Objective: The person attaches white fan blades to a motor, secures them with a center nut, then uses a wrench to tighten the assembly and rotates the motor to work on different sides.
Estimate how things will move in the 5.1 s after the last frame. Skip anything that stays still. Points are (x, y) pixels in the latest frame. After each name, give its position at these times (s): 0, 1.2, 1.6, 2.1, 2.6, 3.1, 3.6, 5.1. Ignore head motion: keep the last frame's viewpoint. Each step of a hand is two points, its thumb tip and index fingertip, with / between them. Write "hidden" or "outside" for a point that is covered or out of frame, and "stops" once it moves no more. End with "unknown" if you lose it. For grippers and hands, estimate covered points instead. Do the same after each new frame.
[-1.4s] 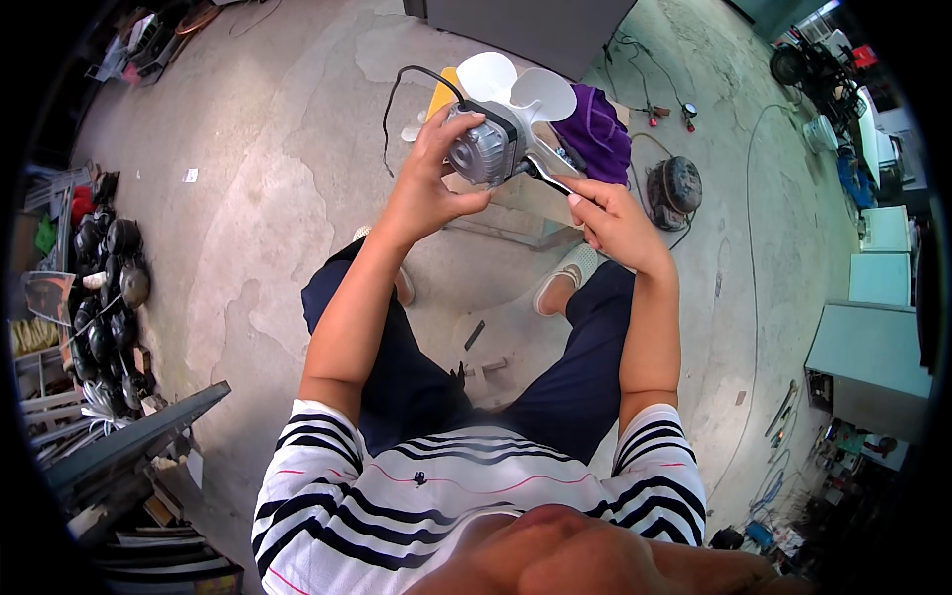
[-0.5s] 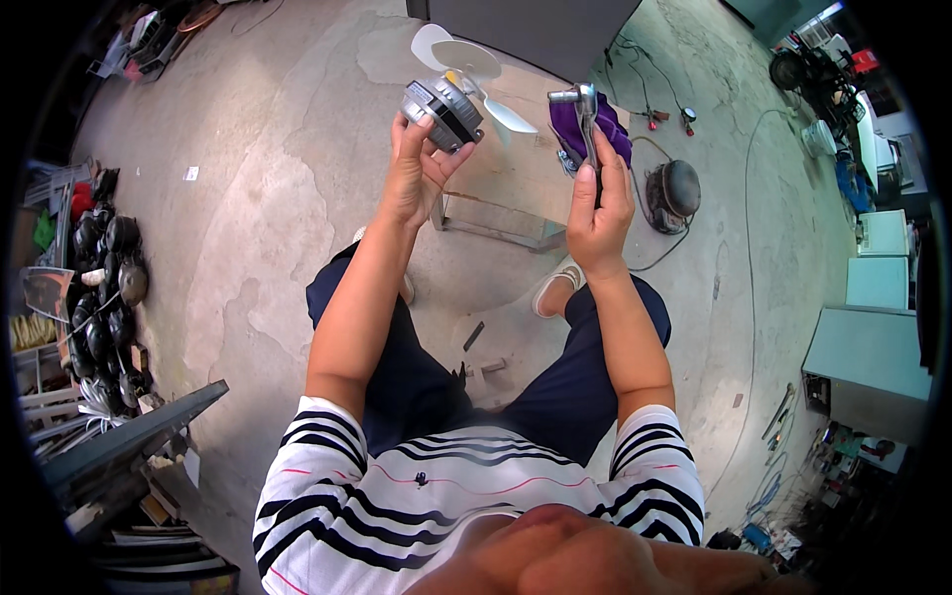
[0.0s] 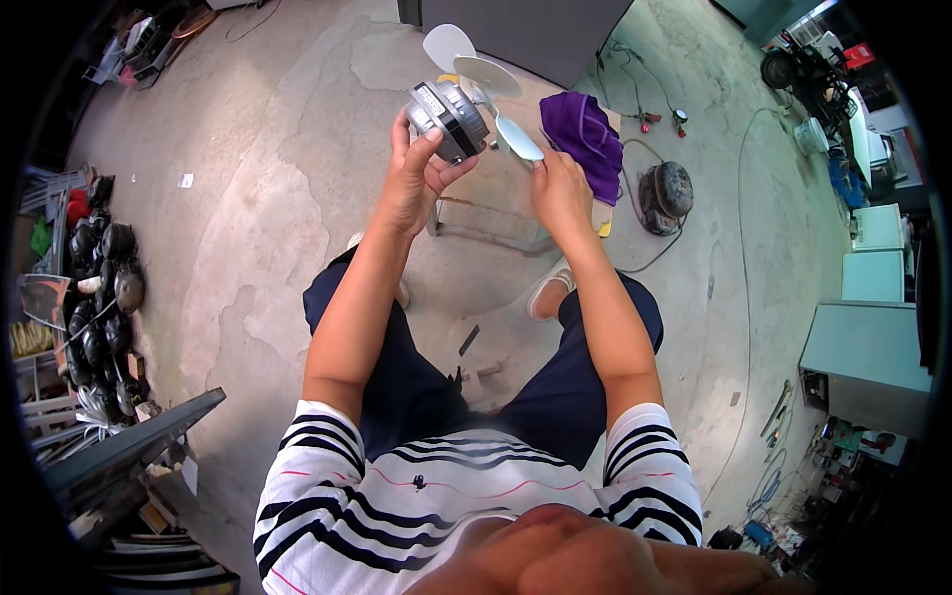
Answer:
silver motor with white fan blades: (449, 119) (470, 128) (476, 122) stops
left hand: (438, 128)/(420, 101) (468, 143)/(440, 111) (478, 145)/(443, 106) (472, 138)/(442, 105) (471, 136)/(442, 106) (476, 138)/(448, 106) stops
right hand: (543, 159)/(544, 149) (486, 164)/(506, 139) (491, 164)/(513, 140) stops

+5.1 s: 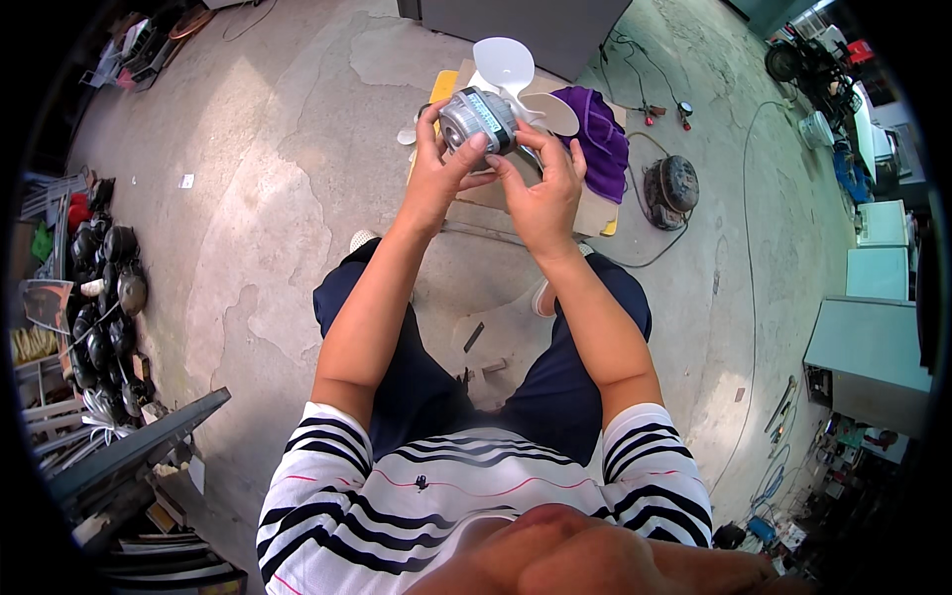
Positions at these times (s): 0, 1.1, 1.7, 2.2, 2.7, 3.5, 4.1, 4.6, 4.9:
silver motor with white fan blades: (480, 122) (488, 134) (480, 135) (492, 123) (515, 119) (529, 119) stops
left hand: (483, 136)/(446, 103) (460, 128)/(443, 108) (467, 144)/(454, 128) (470, 141)/(460, 127) (496, 147)/(481, 125) (507, 145)/(494, 131) stops
right hand: (492, 162)/(517, 138) (477, 163)/(514, 123) (473, 165)/(497, 121) (491, 159)/(504, 113) (512, 157)/(525, 115) (522, 156)/(537, 115) stops

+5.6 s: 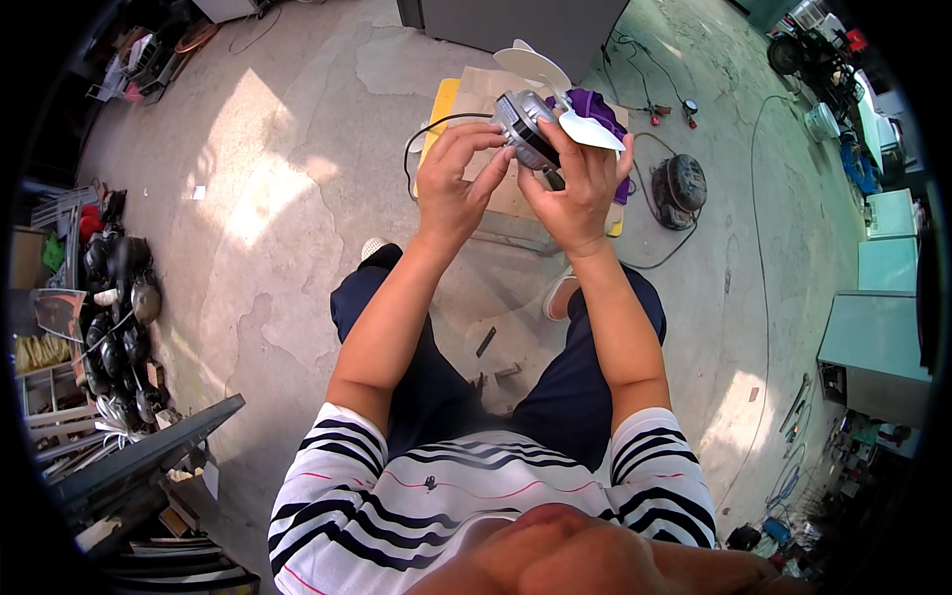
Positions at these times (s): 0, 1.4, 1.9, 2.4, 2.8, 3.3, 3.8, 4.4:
silver motor with white fan blades: (530, 128) (530, 131) (526, 133) (554, 125) (529, 131) (497, 132) (487, 122) (450, 129)
left hand: (507, 152)/(500, 138) (508, 151)/(500, 135) (486, 136)/(476, 129) (518, 173)/(511, 164) (479, 125)/(515, 121) (497, 145)/(476, 111) (500, 158)/(463, 102) (475, 165)/(425, 102)
right hand: (526, 164)/(537, 121) (523, 165)/(540, 121) (524, 168)/(541, 122) (544, 152)/(581, 108) (523, 164)/(550, 112) (506, 174)/(528, 117) (545, 141)/(548, 125) (530, 100)/(546, 101)

